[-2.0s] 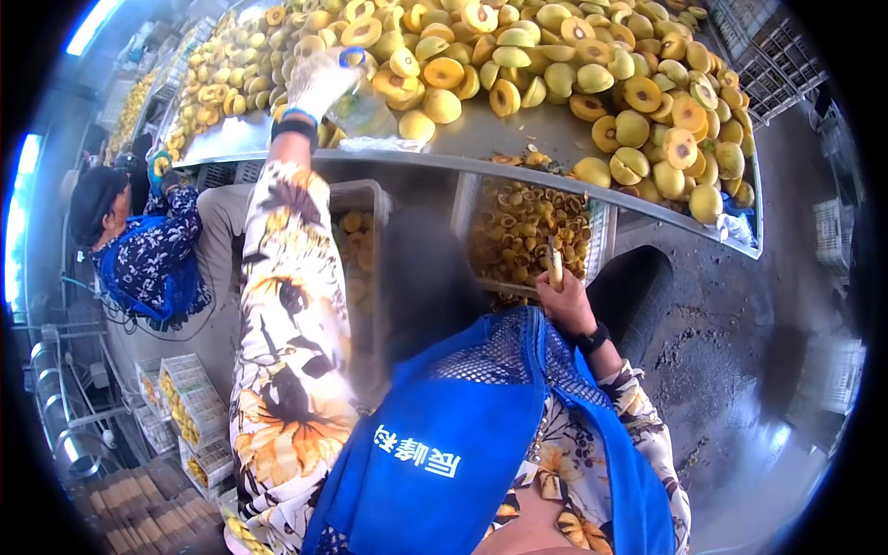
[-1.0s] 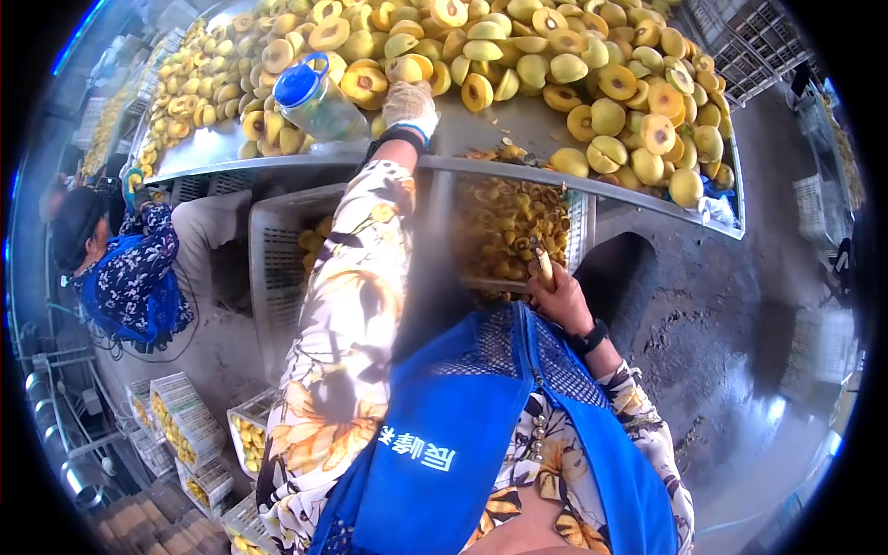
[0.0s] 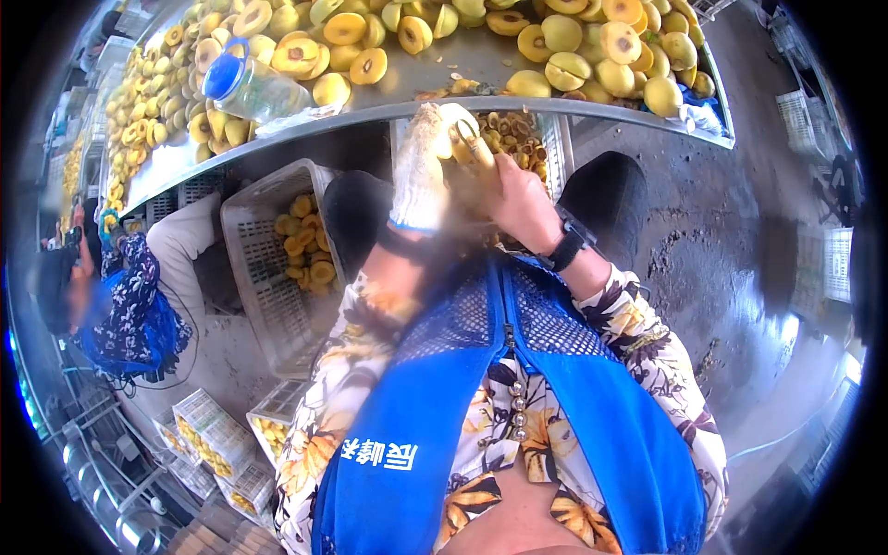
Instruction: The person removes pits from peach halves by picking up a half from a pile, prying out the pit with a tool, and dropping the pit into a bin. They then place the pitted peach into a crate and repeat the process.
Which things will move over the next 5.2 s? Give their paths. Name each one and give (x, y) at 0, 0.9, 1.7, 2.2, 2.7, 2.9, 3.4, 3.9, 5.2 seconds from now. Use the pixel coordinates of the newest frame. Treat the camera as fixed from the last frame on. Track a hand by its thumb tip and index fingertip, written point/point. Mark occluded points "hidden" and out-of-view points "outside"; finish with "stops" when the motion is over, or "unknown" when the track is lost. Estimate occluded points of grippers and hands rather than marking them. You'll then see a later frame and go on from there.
wooden-handled pitting tool: (473, 147) (470, 157) (477, 158) (491, 165) (484, 163) (483, 169) (482, 184) (466, 191) (467, 204)
yellow peach half: (455, 128) (456, 132) (460, 132) (457, 138) (465, 134) (470, 137) (470, 153) (456, 156) (475, 167)
left hand: (431, 114)/(456, 117) (443, 132)/(447, 115) (455, 136)/(445, 116) (446, 124)/(471, 128) (451, 144)/(445, 118) (458, 136)/(453, 117) (455, 123)/(475, 130) (439, 117)/(467, 133) (461, 130)/(470, 142)
right hand: (484, 182)/(495, 172) (477, 208)/(483, 192) (481, 198)/(485, 179) (489, 197)/(503, 182) (493, 208)/(498, 191) (490, 213)/(494, 200) (487, 213)/(490, 207) (471, 225)/(473, 216) (462, 243)/(461, 232)

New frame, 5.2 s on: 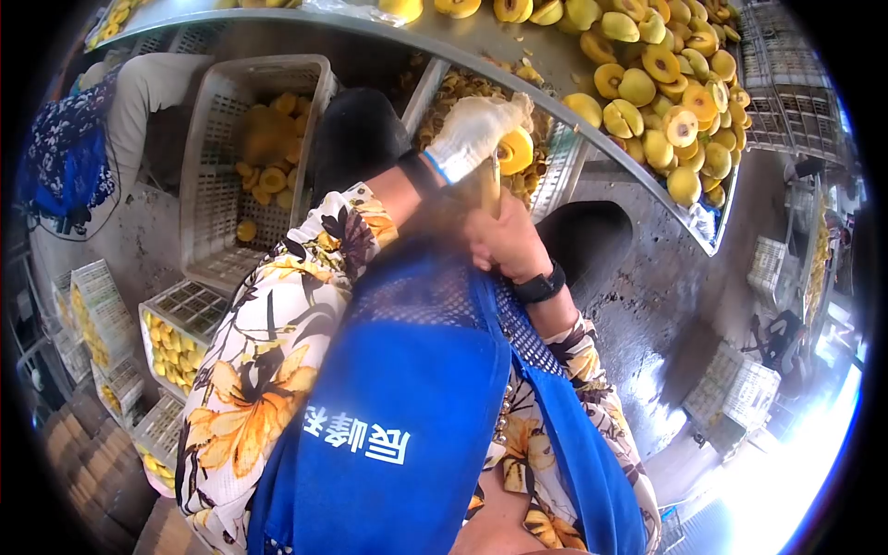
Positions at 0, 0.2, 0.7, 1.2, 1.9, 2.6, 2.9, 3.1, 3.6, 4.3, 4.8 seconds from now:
wooden-handled pitting tool: (491, 180) (490, 177) (516, 161) (490, 166) (564, 130) (504, 145) (493, 153) (487, 158) (488, 160) (487, 160) (489, 167)
yellow peach half: (512, 150) (510, 145) (312, 90) hidden hidden hidden hidden hidden hidden hidden hidden
yellow peach half: (457, 6) (457, 6) (457, 6) (478, 43) (513, 120) (495, 119) (497, 126) (488, 135) (495, 129) (490, 131) (494, 140)
peach pit: (505, 151) (501, 143) (529, 127) hidden hidden hidden hidden hidden hidden hidden hidden
left hand: (528, 111)/(525, 126) (507, 95)/(522, 118) (289, 58)/(323, 70) (485, 7)/outside (516, 117)/(515, 97) (496, 99)/(516, 123) (501, 92)/(514, 102) (494, 101)/(505, 109) (516, 94)/(517, 114) (507, 92)/(511, 112) (524, 99)/(528, 120)
right hand: (468, 215)/(470, 203) (468, 212)/(468, 201) (482, 190)/(479, 176) (481, 187)/(492, 183) (543, 132)/(525, 142) (498, 184)/(513, 180) (478, 203)/(496, 189) (478, 200)/(493, 185) (473, 186)/(482, 188) (471, 188)/(475, 191) (468, 198)/(472, 196)

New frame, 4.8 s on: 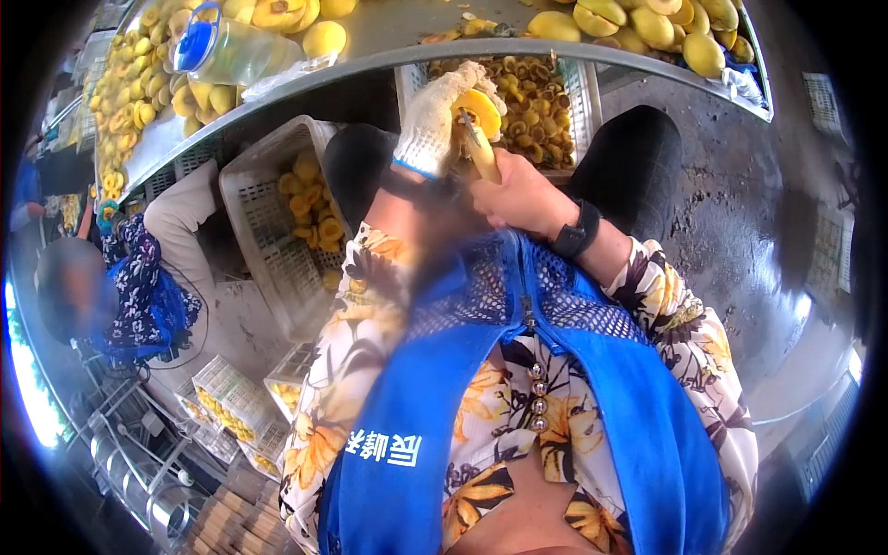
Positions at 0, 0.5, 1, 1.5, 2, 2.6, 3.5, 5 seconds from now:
wooden-handled pitting tool: (479, 148) (478, 150) (476, 153) (474, 155) (471, 149) (504, 100) (480, 82) (478, 127)
yellow peach half: (323, 40) (323, 40) (323, 40) (323, 40) (323, 40) (327, 23) (465, 53) (476, 87)
left hand: (466, 68)/(486, 83) (463, 75)/(482, 81) (455, 72)/(478, 84) (432, 59)/(462, 77) (287, 74)/(275, 76) (304, 15)/(318, 11) (445, 48)/(452, 37) (451, 42)/(467, 51)
right hand: (473, 190)/(478, 185) (475, 196)/(475, 188) (476, 202)/(477, 191) (468, 200)/(466, 188) (473, 179)/(474, 166) (483, 136)/(494, 122) (491, 138)/(501, 120) (476, 176)/(481, 168)

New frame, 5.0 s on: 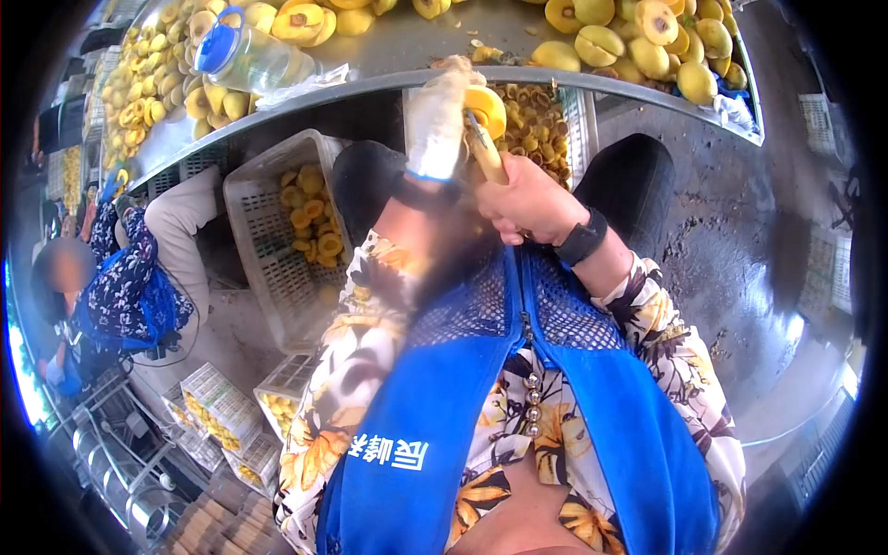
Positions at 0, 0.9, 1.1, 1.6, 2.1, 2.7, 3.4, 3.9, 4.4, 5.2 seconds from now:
wooden-handled pitting tool: (483, 148) (479, 156) (473, 147) (482, 146) (576, 106) (512, 99) (492, 128) (481, 141) (488, 131) (482, 155)
yellow peach half: (483, 111) (486, 118) (451, 107) hidden hidden hidden hidden hidden hidden hidden
yellow peach half: (430, 6) (430, 6) (430, 6) (430, 6) outside (472, 131) (474, 108) (470, 128) (476, 110) (473, 123)
left hand: (462, 67)/(476, 76) (470, 75)/(493, 91) (413, 76)/(448, 84) (391, 15)/(365, 13) (473, 10)/outside (420, 90)/(471, 90) (461, 103)/(466, 91) (457, 109)/(462, 99) (462, 114)/(449, 87) (450, 88)/(462, 85)
right hand: (479, 195)/(484, 187) (475, 199)/(473, 184) (467, 194)/(464, 181) (482, 171)/(491, 170) (553, 127)/(554, 120) (497, 126)/(495, 100) (503, 173)/(515, 162) (499, 187)/(507, 170) (496, 181)/(507, 161) (485, 186)/(488, 181)

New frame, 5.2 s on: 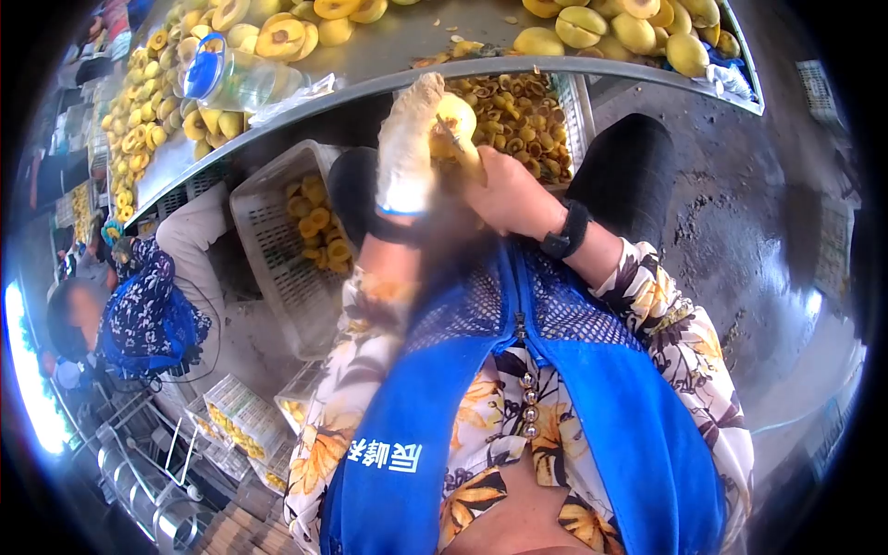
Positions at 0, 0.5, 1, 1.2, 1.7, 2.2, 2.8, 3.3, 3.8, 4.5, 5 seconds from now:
wooden-handled pitting tool: (466, 151) (465, 158) (465, 163) (464, 164) (467, 153) (495, 143) (510, 151) (500, 90) (526, 87) (501, 62) (493, 98)
yellow peach half: (454, 121) (462, 130) (469, 134) (468, 133) (469, 118) (297, 166) hidden hidden hidden hidden hidden
large yellow peach half: (280, 39) (280, 39) (280, 39) (280, 39) (280, 39) (280, 39) hidden hidden (370, 36) (448, 101) (431, 100)
peach pit: hidden (457, 132) (462, 136) (462, 136) (465, 121) (480, 115) hidden hidden hidden hidden hidden
left hand: (425, 89)/(439, 84) (441, 92)/(459, 101) (451, 91)/(471, 100) (452, 92)/(472, 101) (441, 77)/(468, 88) (268, 143)/(279, 144) (302, 16)/(286, 24) (356, 56)/(335, 46) (404, 48)/(392, 33) (388, 72)/(454, 62) (382, 80)/(429, 70)
right hand: (471, 182)/(475, 177) (467, 197)/(464, 191) (466, 205)/(464, 197) (464, 210)/(463, 204) (463, 200)/(459, 190) (487, 185)/(484, 172) (505, 172)/(512, 167) (484, 121)/(487, 115) (504, 98)/(501, 96) (481, 84)/(478, 71) (490, 129)/(503, 109)

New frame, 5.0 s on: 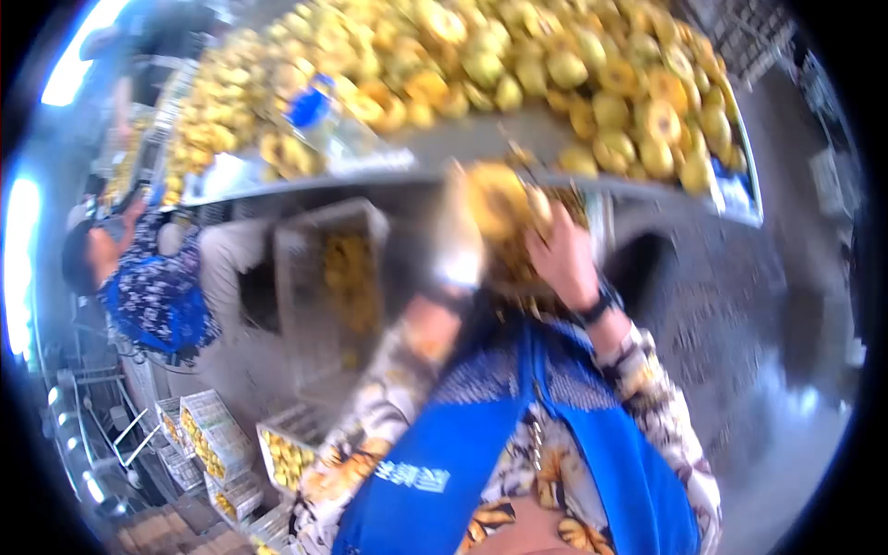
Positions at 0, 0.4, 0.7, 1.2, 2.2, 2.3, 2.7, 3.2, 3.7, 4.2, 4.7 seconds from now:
wooden-handled pitting tool: (538, 207) (530, 194) (519, 160) (506, 201) (501, 206) (504, 207) (507, 218) (496, 235) (499, 237) (499, 237) (510, 242)
large yellow peach half: (495, 200) (493, 199) (483, 205) (478, 195) (498, 191) (502, 192) (498, 200) (498, 204) (505, 204) (411, 196) hidden
left hand: (462, 173)/(497, 175) (460, 175)/(480, 174) (446, 167)/(507, 183) (452, 174)/(489, 166) (477, 175)/(483, 169) (488, 177)/(495, 168) (476, 180)/(489, 172) (476, 184)/(488, 189) (496, 175)/(495, 175) (389, 175)/(419, 179) (460, 114)/(448, 104)
right hand: (532, 231)/(544, 216) (507, 214)/(512, 195) (503, 201)/(510, 161) (509, 243)/(525, 226) (499, 246)/(512, 235) (503, 247)/(514, 236) (503, 250)/(514, 247) (492, 266)/(494, 262) (487, 266)/(487, 260) (491, 272)/(485, 262) (505, 267)/(516, 264)

